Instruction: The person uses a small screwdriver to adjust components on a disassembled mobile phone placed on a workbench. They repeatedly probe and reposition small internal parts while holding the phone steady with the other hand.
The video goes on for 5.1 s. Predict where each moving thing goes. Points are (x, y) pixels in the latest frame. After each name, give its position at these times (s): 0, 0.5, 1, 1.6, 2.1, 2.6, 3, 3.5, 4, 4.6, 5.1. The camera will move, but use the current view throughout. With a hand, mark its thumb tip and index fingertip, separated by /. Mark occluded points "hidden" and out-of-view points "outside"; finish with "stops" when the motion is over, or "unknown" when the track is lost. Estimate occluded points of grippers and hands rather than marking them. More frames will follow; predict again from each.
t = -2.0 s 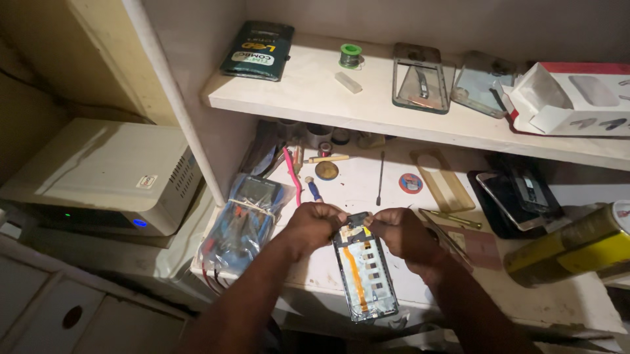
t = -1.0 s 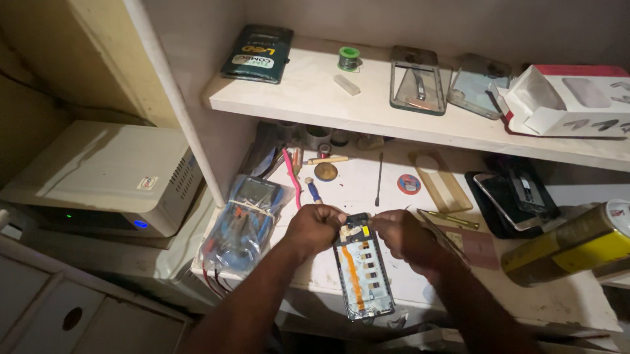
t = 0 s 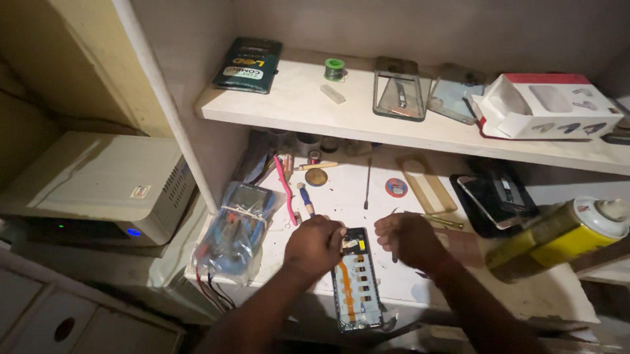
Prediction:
disassembled mobile phone: (356, 279) (363, 289) stops
left hand: (342, 232)/(342, 231) (350, 239)/(347, 241) (347, 241)/(345, 239) (346, 243)/(346, 232) stops
right hand: (387, 229)/(376, 229) (387, 236)/(377, 235) (397, 237)/(393, 238) (398, 256)/(397, 255) (391, 256)/(398, 259) (398, 258)/(396, 247) (397, 255)/(399, 252) (395, 250)/(397, 251) (378, 232)/(377, 234) (370, 233)/(370, 235) (372, 236)/(368, 238)

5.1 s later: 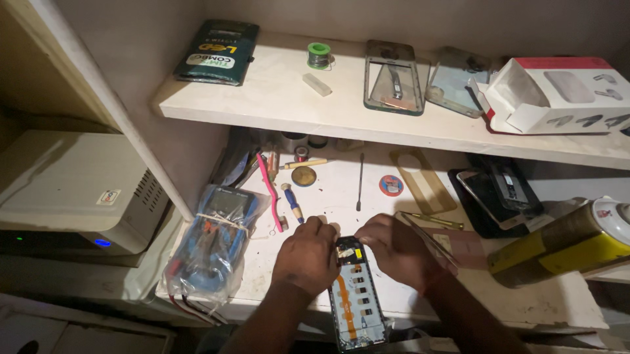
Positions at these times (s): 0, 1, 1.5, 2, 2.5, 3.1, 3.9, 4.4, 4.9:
small yellow-green screwdriver: (431, 219) (431, 219) (433, 211) (406, 226) (393, 217) (387, 219) stops
right hand: (361, 237)/(358, 239) (448, 231)/(445, 222) (442, 234)/(445, 225) (403, 234)/(401, 226) (391, 219)/(410, 183) (378, 223)/(397, 189) stops

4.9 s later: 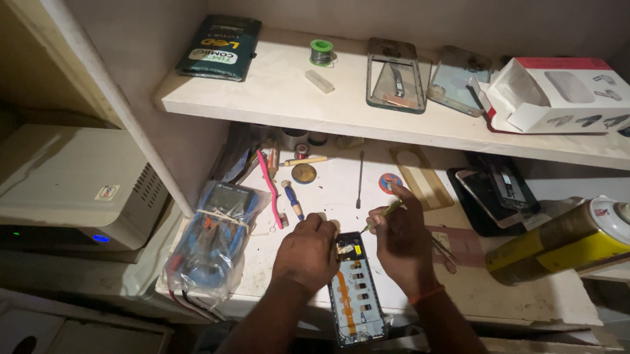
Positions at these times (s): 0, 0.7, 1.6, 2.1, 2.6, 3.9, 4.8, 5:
right hand: (374, 218)/(392, 185) (365, 217)/(370, 191) (375, 216)/(384, 213) (377, 214)/(403, 198) (368, 220)/(380, 195) (359, 221)/(362, 202) (375, 218)/(383, 203) (373, 217)/(382, 202)

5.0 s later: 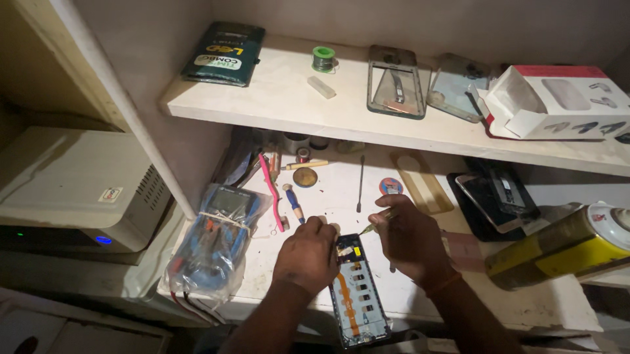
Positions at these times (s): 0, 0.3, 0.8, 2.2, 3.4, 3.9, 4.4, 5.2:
small yellow-green screwdriver: (378, 220) (379, 221) (374, 221) (371, 218) (369, 218) (370, 219) (364, 213) (380, 244)
left hand: (333, 249)/(334, 231) (333, 248)/(334, 231) (333, 250)/(334, 232) (335, 258)/(346, 239) (336, 261)/(347, 241) (335, 259)/(346, 241) (337, 260)/(345, 242) (336, 255)/(337, 230)
right hand: (370, 220)/(379, 206) (371, 220)/(382, 205) (365, 228)/(377, 208) (361, 218)/(367, 205) (359, 221)/(367, 212) (360, 222)/(374, 211) (351, 219)/(367, 215) (369, 245)/(371, 248)

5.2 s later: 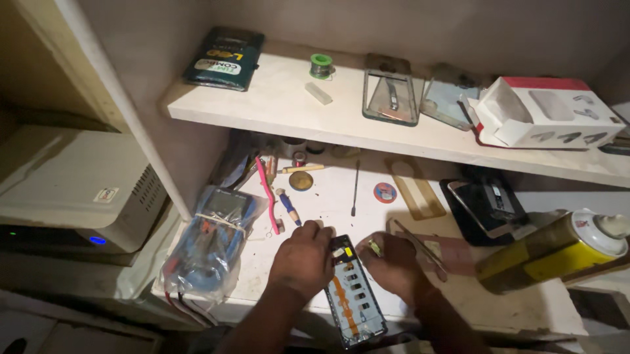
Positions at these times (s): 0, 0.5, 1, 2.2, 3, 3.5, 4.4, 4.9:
small yellow-green screwdriver: (373, 247) (370, 240) (359, 247) (348, 238) (336, 231) (359, 218) (352, 243) (352, 243)
straight metal tweezers: (420, 244) (420, 244) (420, 244) (420, 244) hidden hidden hidden (371, 253)
left hand: (330, 257)/(331, 233) (334, 240)/(328, 239) (332, 241)/(328, 244) stops
right hand: (363, 248)/(364, 251) (350, 256)/(351, 255) (350, 259)/(350, 263) (354, 255)/(354, 261) (351, 250)/(357, 261) (366, 234)/(361, 229) (414, 233)/(418, 230) (365, 254)/(373, 257)

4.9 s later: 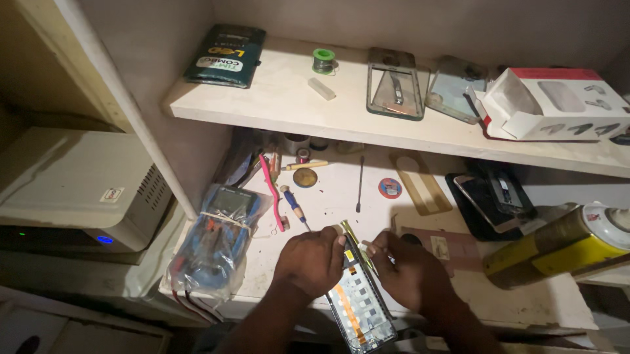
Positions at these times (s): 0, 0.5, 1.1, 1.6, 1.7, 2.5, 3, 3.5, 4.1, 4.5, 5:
straight metal tweezers: (378, 251) (379, 255) (369, 244) (363, 236) (362, 236) (369, 240) (376, 241) (377, 240) (389, 230) (400, 241) (400, 241)
left hand: (341, 240)/(334, 243) (341, 240)/(333, 244) (343, 240)/(334, 246) (343, 240)/(334, 245) (343, 240)/(333, 247) (340, 245)/(334, 243) (346, 267)/(333, 233) (333, 294)/(322, 274) (325, 304)/(320, 282) (334, 309)/(326, 289) (327, 313)/(325, 300)
right hand: (371, 251)/(379, 254) (367, 256)/(374, 253) (360, 251)/(364, 252) (355, 250)/(358, 263) (354, 251)/(358, 264) (359, 260)/(364, 272) (360, 255)/(364, 267) (363, 251)/(369, 256) (395, 247)/(398, 247) (326, 247)/(326, 249) (262, 251)/(263, 252)

